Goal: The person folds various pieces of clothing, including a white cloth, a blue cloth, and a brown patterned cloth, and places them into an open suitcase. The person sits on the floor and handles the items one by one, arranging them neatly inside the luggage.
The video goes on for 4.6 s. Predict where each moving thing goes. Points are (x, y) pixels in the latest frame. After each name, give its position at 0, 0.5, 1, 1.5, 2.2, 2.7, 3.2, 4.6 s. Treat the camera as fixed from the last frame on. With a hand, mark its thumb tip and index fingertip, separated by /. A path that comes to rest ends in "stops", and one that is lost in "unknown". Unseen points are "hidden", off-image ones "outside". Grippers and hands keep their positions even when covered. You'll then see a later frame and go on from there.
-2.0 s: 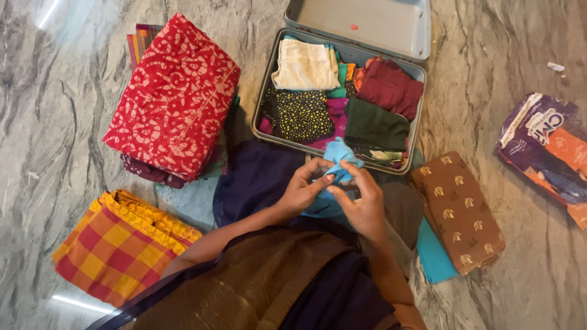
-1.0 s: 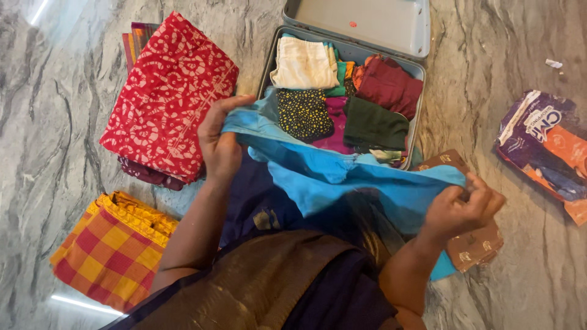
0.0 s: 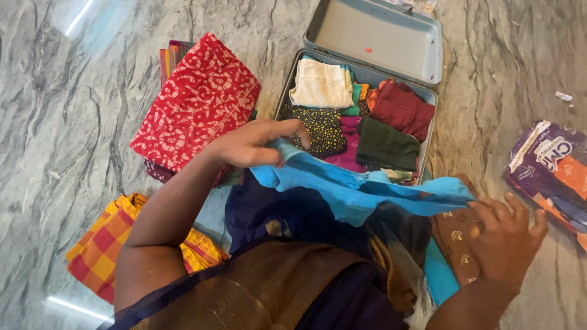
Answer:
bright blue blouse: (353, 188) (355, 190) (378, 203) (351, 157) (323, 151) (335, 191) (313, 158) (357, 205)
left hand: (279, 165)/(305, 142) (298, 149)/(311, 145) (294, 149)/(279, 124) (280, 124)/(268, 99) (287, 94)/(288, 73) (274, 118)/(276, 96) (323, 108)/(331, 94) (372, 168)/(374, 159)
right hand: (476, 216)/(478, 206) (463, 221)/(475, 218) (474, 224)/(487, 213) (484, 194)/(493, 187) (444, 229)/(445, 213) (445, 235)/(437, 206) (447, 223)/(426, 226) (372, 183)/(376, 170)

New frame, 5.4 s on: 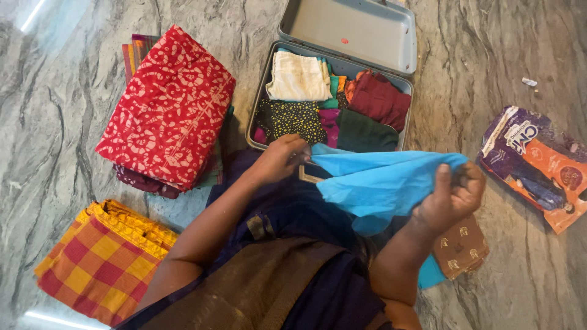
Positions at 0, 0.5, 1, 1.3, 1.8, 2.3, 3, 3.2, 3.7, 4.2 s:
bright blue blouse: (385, 182) (381, 180) (370, 173) (367, 171) (345, 184) (324, 210) (323, 214) (330, 206) (336, 204) (336, 198)
left hand: (306, 160)/(307, 154) (327, 172)/(331, 168) (320, 159)/(320, 123) (311, 155)/(321, 141) (295, 196)/(296, 187) (286, 212)/(287, 207) (276, 184)/(274, 186) (267, 167)/(266, 165) (275, 165)/(273, 156) (263, 152)/(264, 148)
right hand: (444, 167)/(459, 162) (433, 169)/(451, 164) (418, 165)/(434, 156) (417, 162)/(432, 154) (389, 183)/(388, 167) (390, 228)/(387, 227) (396, 232)/(396, 232) (401, 224)/(396, 222) (415, 219)/(403, 213) (406, 204)/(407, 195)

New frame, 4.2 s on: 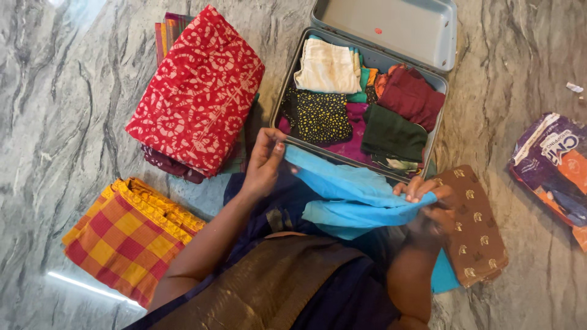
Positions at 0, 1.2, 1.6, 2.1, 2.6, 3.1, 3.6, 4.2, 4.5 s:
bright blue blouse: (356, 197) (358, 194) (362, 196) (361, 183) (370, 183) (367, 181) (390, 128) (370, 141) (376, 126)
left hand: (284, 144)/(285, 140) (296, 143)/(294, 135) (290, 168)/(309, 155) (316, 160)/(316, 124) (317, 180)/(313, 141) (317, 182)/(315, 134) (323, 105)/(354, 71) (323, 91)/(349, 72) (306, 116)/(316, 107)
right hand: (429, 209)/(431, 200) (443, 203)/(446, 192) (439, 200)/(440, 190) (434, 198)/(440, 184) (437, 190)/(450, 172) (435, 188)/(448, 172) (459, 155)/(487, 143) (438, 153)/(443, 139) (437, 183)/(438, 178)

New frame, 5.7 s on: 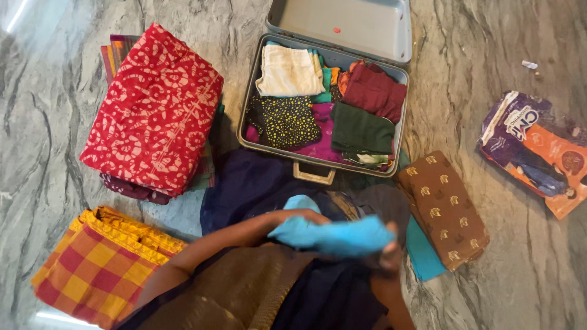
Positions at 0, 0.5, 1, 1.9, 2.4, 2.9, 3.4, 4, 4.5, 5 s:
bright blue blouse: (330, 233) (310, 211) (292, 199) (278, 125) (282, 130) (283, 130) (280, 125) (271, 113) stops
left hand: (316, 235)/(321, 237) (289, 230)/(299, 212) (300, 206)/(294, 205) (266, 148)/(245, 114) (272, 146)/(273, 118) (272, 152)/(274, 115) (276, 142)/(272, 114) (333, 149)/(343, 119) (326, 156)/(336, 123) (298, 148)/(299, 134)
right hand: (390, 242)/(379, 235) (357, 187)/(362, 172) (290, 224)/(289, 202) (267, 156)/(272, 139) (274, 151)/(281, 115) (274, 153)/(283, 114) (286, 152)/(288, 136) (330, 139)/(347, 119) (321, 141)/(336, 121) (323, 143)/(337, 127)

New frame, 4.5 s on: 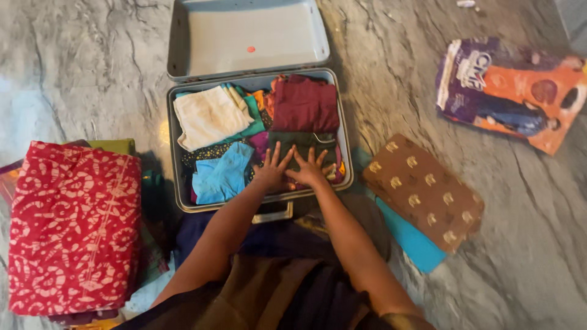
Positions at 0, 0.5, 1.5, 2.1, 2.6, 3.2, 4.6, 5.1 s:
light teal-blue blouse: (359, 158) (359, 158) (364, 156) (307, 175) (233, 226) (225, 225) (241, 255) (243, 247)
left hand: (294, 190)/(292, 151) (261, 195)/(258, 178) (263, 198)/(257, 178) (250, 198)/(251, 179) (201, 226)/(233, 214) (211, 220)/(228, 209) (234, 267)/(218, 231) (231, 278)/(221, 259)
right hand: (284, 175)/(293, 147) (285, 180)/(294, 156) (350, 161)/(354, 156) (316, 185)/(320, 177) (247, 226)/(247, 204) (250, 243)/(237, 226) (279, 226)/(270, 217) (283, 218)/(270, 202)

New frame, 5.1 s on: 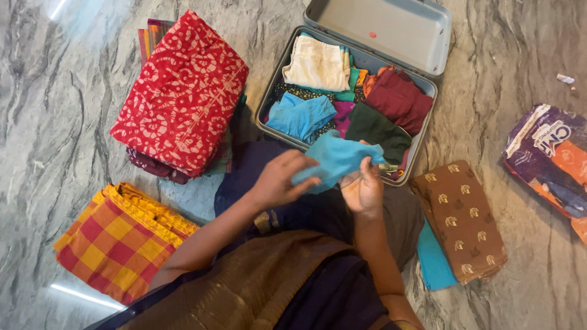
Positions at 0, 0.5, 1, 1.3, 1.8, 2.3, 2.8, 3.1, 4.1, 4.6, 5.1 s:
light teal-blue blouse: (338, 159) (338, 155) (324, 161) (309, 165) (291, 210) (301, 148) (266, 193) (272, 210) (310, 162) (309, 147) (311, 154)
left hand: (315, 180)/(314, 161) (296, 172)/(300, 155) (280, 136)/(280, 131) (267, 118)/(265, 112) (234, 185)/(227, 177) (225, 112)/(227, 101) (188, 182)/(195, 174) (240, 170)/(247, 162) (284, 145)/(274, 126) (323, 181)/(320, 170) (325, 183)/(326, 176)
right hand: (370, 158)/(363, 141) (386, 156)/(381, 136) (383, 158)/(381, 144) (349, 180)/(350, 152) (374, 232)/(368, 230) (369, 164)/(374, 157) (333, 238)/(324, 231) (322, 259)/(313, 262) (349, 168)/(352, 163) (334, 178)/(333, 166) (331, 185)/(335, 174)

